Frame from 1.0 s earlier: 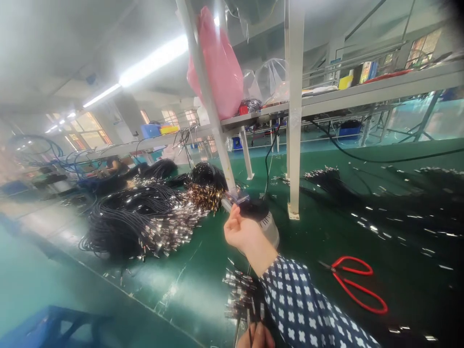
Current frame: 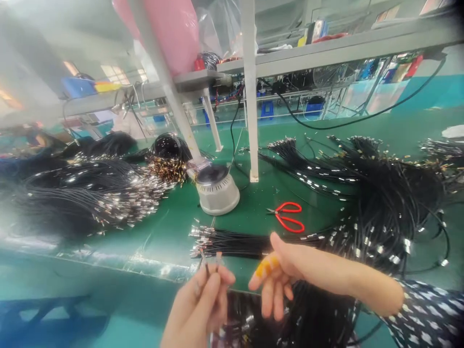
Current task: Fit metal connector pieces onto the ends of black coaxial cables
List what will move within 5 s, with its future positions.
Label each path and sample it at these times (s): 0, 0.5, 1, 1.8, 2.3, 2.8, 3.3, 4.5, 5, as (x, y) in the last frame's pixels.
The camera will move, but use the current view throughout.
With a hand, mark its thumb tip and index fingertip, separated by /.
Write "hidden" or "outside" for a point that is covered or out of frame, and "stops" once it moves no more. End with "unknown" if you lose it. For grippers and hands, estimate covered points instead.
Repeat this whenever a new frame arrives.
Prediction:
black cable with metal connector: (218, 265) (219, 275) (220, 285) (236, 303) (246, 316) (249, 327) (248, 332) (248, 336) (243, 328)
black cable with metal connector: hidden hidden hidden hidden (215, 307) (217, 314) (216, 315) (217, 316) (216, 297)
yellow tape strip: (260, 273) (263, 297) (246, 291) (252, 253) (258, 266) (252, 289) (250, 293) (246, 290) (245, 287)
yellow tape strip: (268, 268) (272, 292) (274, 252) (278, 231) (278, 235) (269, 245) (271, 245) (269, 246) (269, 249)
yellow tape strip: (275, 263) (277, 261) (280, 258) (283, 237) (283, 239) (275, 250) (277, 249) (274, 250) (275, 254)
left hand: (222, 270)/(231, 283) (258, 297)/(257, 295) (240, 280)/(234, 293) (229, 277)/(232, 278) (254, 295)/(248, 303) (255, 301)/(248, 283) (251, 301)/(247, 284) (249, 299)/(243, 284) (242, 284)/(245, 291)
right hand: (270, 228)/(251, 296) (256, 265)/outside (244, 288)/(248, 254) (249, 269)/(258, 237) (256, 270)/(258, 247) (249, 294)/(255, 260) (249, 295)/(259, 260) (249, 291)/(256, 261) (246, 292)/(257, 263)

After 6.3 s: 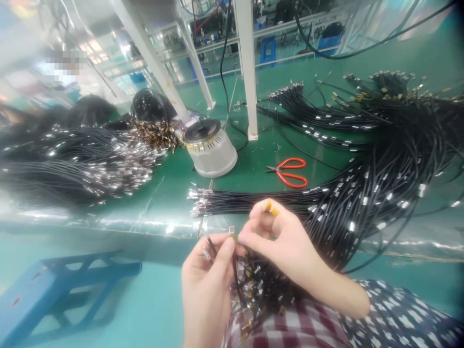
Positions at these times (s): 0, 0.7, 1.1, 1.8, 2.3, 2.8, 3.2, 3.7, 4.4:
black cable with metal connector: (212, 246) (211, 241) (216, 251) (215, 248) (218, 248) (220, 241) (238, 228) (252, 248) (250, 241)
black cable with metal connector: (207, 257) (206, 249) (211, 254) (209, 250) (214, 248) (215, 243) (232, 235) (233, 254) (232, 249)
yellow tape strip: (269, 205) (269, 202) (270, 208) (265, 205) (265, 202) (257, 200) (274, 185) (262, 196) hidden
yellow tape strip: (274, 211) (274, 207) (276, 213) (271, 211) (271, 207) (263, 203) (280, 189) (270, 201) hidden
left hand: (234, 236)/(233, 238) (231, 233)/(231, 237) (242, 243)/(230, 238) (235, 239)/(237, 252) (242, 241)/(239, 255) (239, 235)/(244, 250) (247, 232)/(256, 244) (257, 246)/(252, 256) (263, 245)/(262, 250)
right hand: (239, 236)/(255, 222) (240, 230)/(257, 221) (242, 234)/(257, 229) (236, 234)/(253, 225) (234, 237)/(253, 221) (239, 234)/(251, 216) (245, 217)/(251, 207) (240, 232)/(247, 212) (251, 231)/(297, 297)

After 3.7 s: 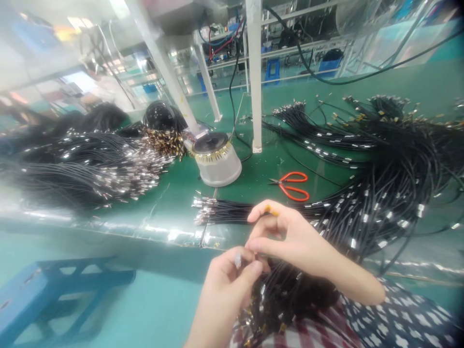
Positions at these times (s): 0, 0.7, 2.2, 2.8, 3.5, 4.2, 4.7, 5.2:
black cable with metal connector: (256, 259) (254, 252) (257, 261) (258, 265) (253, 287) (249, 287) (251, 288) (254, 286)
black cable with metal connector: (238, 264) (236, 259) (242, 258) (241, 264) (236, 253) (225, 258) stops
yellow tape strip: (268, 209) hidden (259, 245) (258, 246) (257, 251) (250, 248) stops
yellow tape strip: (275, 214) hidden (287, 217) (287, 218) (283, 224) stops
left hand: (261, 257)/(256, 267) (267, 256)/(265, 262) (260, 254)/(251, 233) (258, 259)/(253, 237) (255, 247)/(256, 248) (255, 252)/(245, 262) (254, 252)/(246, 262) (252, 248)/(251, 262)
right hand: (246, 242)/(252, 223) (256, 242)/(300, 311) (259, 248)/(267, 226) (262, 248)/(269, 230) (260, 255)/(267, 236) (260, 238)/(266, 230) (253, 243)/(271, 234) (251, 240)/(273, 233)

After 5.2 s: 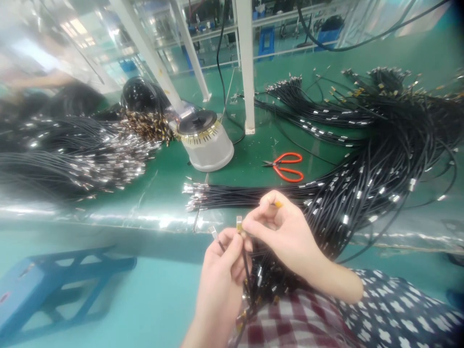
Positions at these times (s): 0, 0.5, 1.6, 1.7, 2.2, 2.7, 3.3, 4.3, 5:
black cable with metal connector: (246, 267) (247, 268) (248, 279) (247, 281) (249, 265) (253, 266) (264, 266) hidden hidden
black cable with metal connector: (220, 243) hidden (231, 240) (232, 240) (233, 235) (240, 232) (244, 237) (250, 240) (228, 229)
yellow tape strip: (240, 230) (241, 229) (245, 238) (247, 240) (248, 232) (247, 234) (267, 250) hidden hidden
yellow tape strip: (278, 204) (281, 204) (264, 202) (265, 201) (274, 193) (278, 200) (285, 203) hidden hidden
left hand: (244, 231)/(244, 245) (243, 230)/(241, 244) (252, 235)/(252, 255) (253, 238)/(254, 261) (252, 232)/(253, 247) (260, 236)/(251, 251) (244, 223)/(254, 229) (262, 236)/(267, 247) (242, 221)/(240, 230)
right hand: (243, 222)/(266, 215) (244, 221)/(268, 215) (243, 236)/(252, 215) (246, 236)/(251, 214) (246, 220)/(256, 207) (248, 228)/(259, 215) (261, 251)/(266, 232) (268, 216)/(239, 261) (244, 236)/(255, 213)

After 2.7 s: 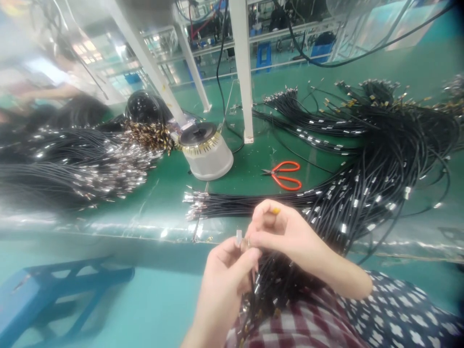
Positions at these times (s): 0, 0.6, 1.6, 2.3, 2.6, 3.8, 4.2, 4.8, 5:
black cable with metal connector: (252, 277) (262, 278) hidden hidden hidden hidden hidden hidden hidden
black cable with metal connector: (239, 243) (243, 248) (250, 251) (228, 239) (226, 239) (246, 259) stops
yellow tape strip: (246, 245) (265, 261) hidden hidden hidden hidden hidden hidden hidden
yellow tape strip: (276, 211) (282, 214) hidden hidden (245, 237) (248, 233) stops
left hand: (259, 246)/(250, 262) (243, 233)/(253, 239) (261, 246)/(266, 257) (242, 232)/(240, 240) (241, 235)/(239, 241) (248, 243)/(244, 224) stops
right hand: (247, 238)/(258, 226) (260, 263)/(264, 243) (266, 227)/(238, 272) (244, 247)/(255, 223) (249, 235)/(261, 224) (251, 229)/(263, 218) stops

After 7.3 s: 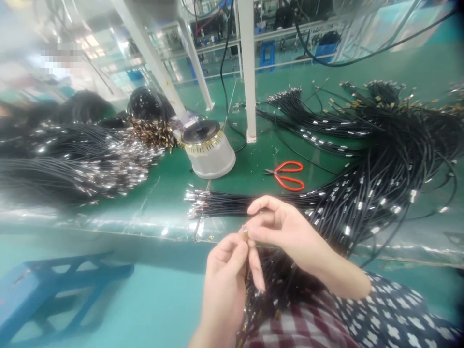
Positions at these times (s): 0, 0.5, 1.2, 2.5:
black cable with metal connector: (247, 269) (204, 271) hidden hidden
yellow tape strip: (246, 236) (188, 248) hidden hidden
bunch of black cables with connectors: (233, 205) (235, 205) (231, 205) (322, 144)
left hand: (248, 236)/(253, 251) (199, 250)/(199, 256) (190, 256)/(193, 259) (234, 234)/(236, 233)
right hand: (244, 233)/(250, 217) (259, 207)/(253, 197) (251, 210)/(245, 200) (302, 180)/(292, 187)

